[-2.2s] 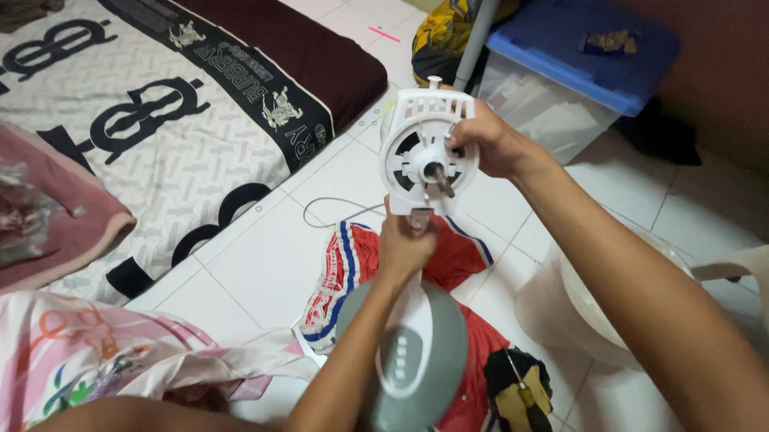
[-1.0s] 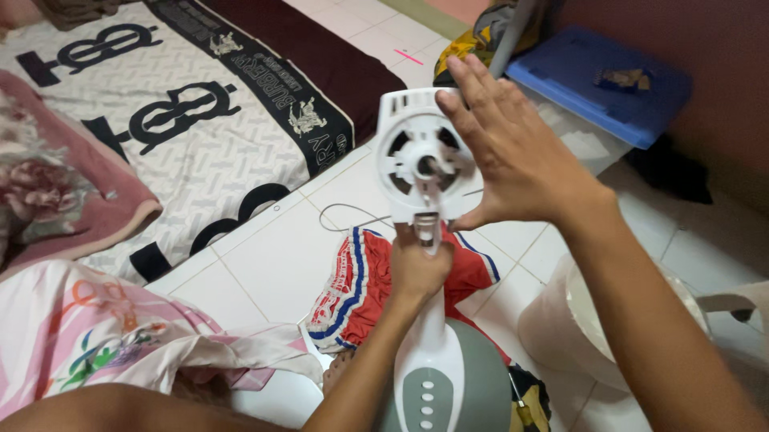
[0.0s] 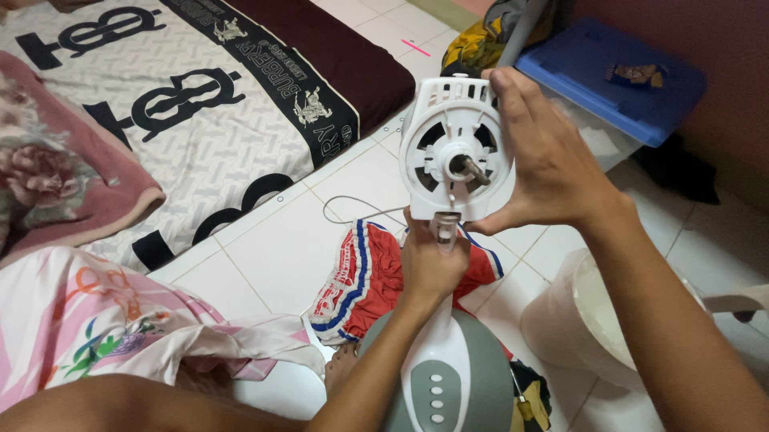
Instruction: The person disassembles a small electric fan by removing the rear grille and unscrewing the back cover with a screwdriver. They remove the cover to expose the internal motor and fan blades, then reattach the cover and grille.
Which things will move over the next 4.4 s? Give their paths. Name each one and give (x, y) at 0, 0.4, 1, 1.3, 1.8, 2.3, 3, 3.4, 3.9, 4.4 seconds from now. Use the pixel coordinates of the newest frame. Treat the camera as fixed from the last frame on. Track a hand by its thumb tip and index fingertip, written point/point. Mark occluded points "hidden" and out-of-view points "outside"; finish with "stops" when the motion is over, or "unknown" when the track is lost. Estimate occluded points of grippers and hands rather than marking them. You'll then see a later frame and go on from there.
small white electric fan with grey-green base: (452, 199) (452, 203) (449, 211) (447, 213) (449, 215) (449, 215) (452, 218) (446, 227) (445, 229) (440, 233)
left hand: (459, 235)/(424, 203) (457, 237)/(428, 202) (448, 247)/(423, 213) (450, 247)/(423, 213) (450, 248)/(425, 212) (450, 250)/(425, 215) (456, 253)/(438, 219) (451, 250)/(434, 209) (424, 216)/(404, 154) (419, 214)/(404, 154)
right hand: (473, 233)/(502, 70) (468, 231)/(501, 78) (469, 234)/(491, 96) (463, 235)/(488, 100) (464, 238)/(491, 102) (469, 236)/(491, 104) (475, 240)/(498, 121) (468, 243)/(486, 133) (466, 247)/(481, 136) (475, 192)/(463, 166)

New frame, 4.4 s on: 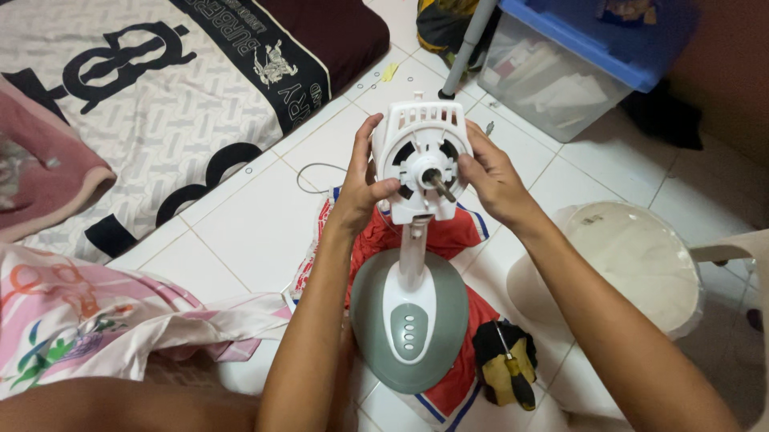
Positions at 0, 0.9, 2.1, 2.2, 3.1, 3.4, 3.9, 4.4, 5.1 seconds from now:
small white electric fan with grey-green base: (422, 205) (418, 212) (417, 215) (417, 217) (432, 247) (444, 265) (438, 263) (441, 257) (389, 267)
left hand: (396, 187)/(378, 117) (387, 188)/(378, 126) (378, 202)/(377, 128) (382, 202)/(380, 127) (414, 263)/(378, 190) (413, 251)/(401, 215) (456, 321)/(417, 282) (440, 282)/(433, 254) (374, 266)/(373, 227)
right hand: (458, 158)/(444, 128) (451, 146)/(443, 143) (463, 146)/(451, 159) (465, 145)/(453, 161) (521, 202)/(460, 187) (496, 196)/(453, 194) (488, 188)/(451, 200) (546, 221)/(507, 204) (400, 335)/(453, 293)

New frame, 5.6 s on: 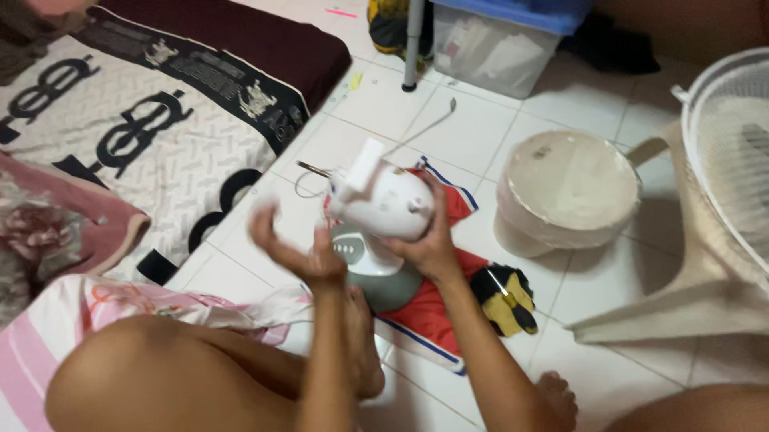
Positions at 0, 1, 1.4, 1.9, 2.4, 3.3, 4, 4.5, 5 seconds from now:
small white electric fan with grey-green base: (384, 216) (367, 204) (355, 202) (362, 208) (372, 202) (385, 211) (384, 201) (380, 195) (381, 203)
screwdriver with yellow and black handle: (511, 301) (511, 301) (511, 301) (511, 301) (511, 301) (493, 307) (469, 261) (441, 230) (440, 228)
left hand: (322, 225)/(271, 209) (354, 153)/(344, 142) (343, 156)/(342, 157) (334, 156)/(308, 122) (347, 215)/(345, 149) (379, 233)/(406, 175) (368, 219)/(393, 179) (368, 221)/(394, 163) (357, 226)/(394, 175)
right hand: (384, 243)/(422, 175) (353, 223)/(389, 157) (348, 225)/(379, 154) (444, 244)/(447, 227) (439, 321)/(447, 307) (490, 315)/(500, 304) (479, 272)/(461, 260) (449, 247)/(436, 225) (438, 248)/(442, 233)

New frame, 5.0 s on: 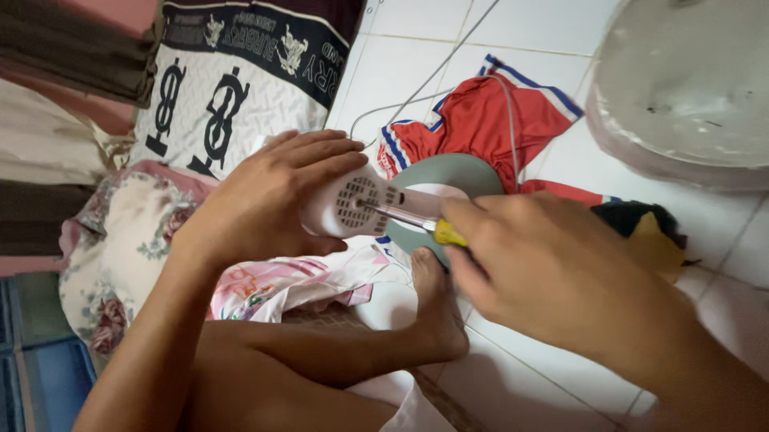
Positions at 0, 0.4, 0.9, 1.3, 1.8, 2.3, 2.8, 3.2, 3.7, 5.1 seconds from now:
small white electric fan with grey-green base: (358, 206) (357, 206) (351, 204) (353, 205) (354, 211) (343, 219) (338, 213) (368, 173) (372, 170) (376, 165)
screwdriver with yellow and black handle: (445, 232) (494, 255) hidden (254, 350) (331, 284) (259, 324) (271, 316) (290, 301) (272, 297) (250, 319)
left hand: (338, 246)/(362, 159) (338, 247)/(361, 161) (320, 255)/(334, 140) (322, 246)/(323, 143) (322, 255)/(323, 144) (327, 262)/(313, 150) (333, 238)/(282, 129) (443, 201)/(368, 190) (430, 162)/(358, 185) (438, 159)/(366, 180)
right hand: (454, 257)/(461, 225) (447, 262)/(458, 230) (485, 241)/(476, 220) (484, 243)/(481, 227) (479, 210)/(488, 217) (462, 218)/(484, 198) (455, 201)/(481, 179) (449, 208)/(456, 182) (437, 207)/(434, 186) (417, 227)/(427, 195)

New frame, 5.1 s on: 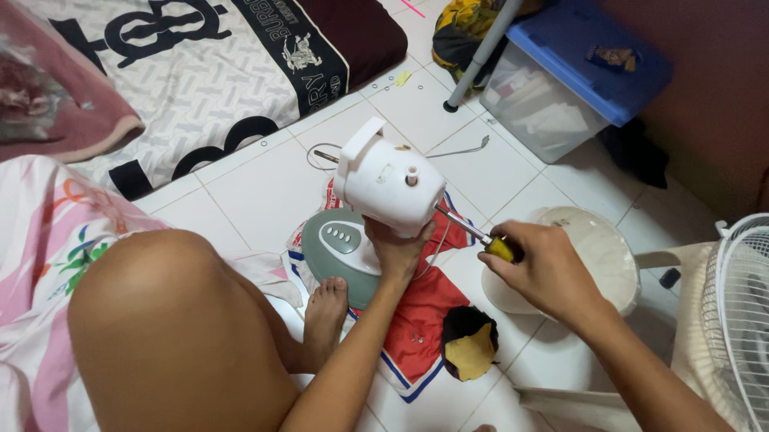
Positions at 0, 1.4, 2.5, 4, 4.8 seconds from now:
small white electric fan with grey-green base: (390, 198) (395, 198) (418, 215) (425, 218) (425, 219)
screwdriver with yellow and black handle: (491, 244) (499, 259) (507, 262) (500, 268) (554, 275)
left hand: (436, 225)/(374, 201) (426, 240)/(355, 214) (438, 250)/(428, 187) stops
right hand: (485, 257)/(497, 244) (481, 236)/(476, 249) (486, 266)/(492, 257) (468, 234)/(473, 253) (468, 235)/(470, 243)

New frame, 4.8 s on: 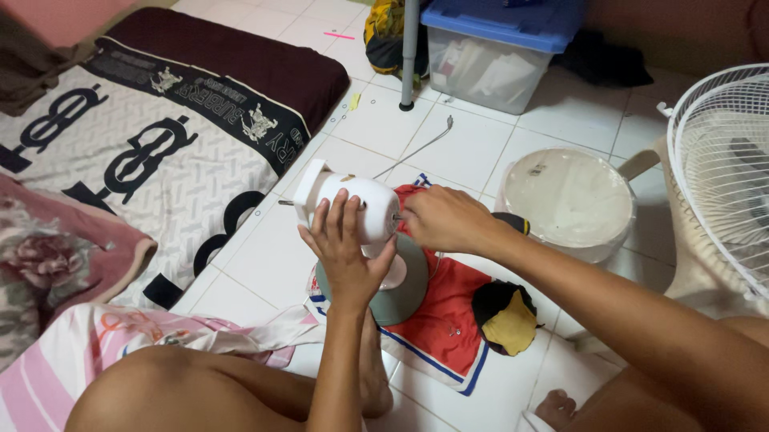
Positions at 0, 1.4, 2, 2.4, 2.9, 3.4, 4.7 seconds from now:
screwdriver with yellow and black handle: (499, 222) hidden hidden hidden hidden hidden (486, 320)
left hand: (395, 240)/(355, 198) (395, 240)/(334, 197) (394, 242)/(335, 198) (394, 242)/(332, 199) (394, 240)/(334, 196) (395, 242)/(334, 198) (371, 255)/(337, 158)
right hand: (409, 220)/(417, 226) (401, 224)/(411, 218) (397, 210)/(407, 224) (403, 221)/(406, 215) (398, 214)/(401, 224) (401, 218)/(404, 223) (472, 297)/(473, 301)

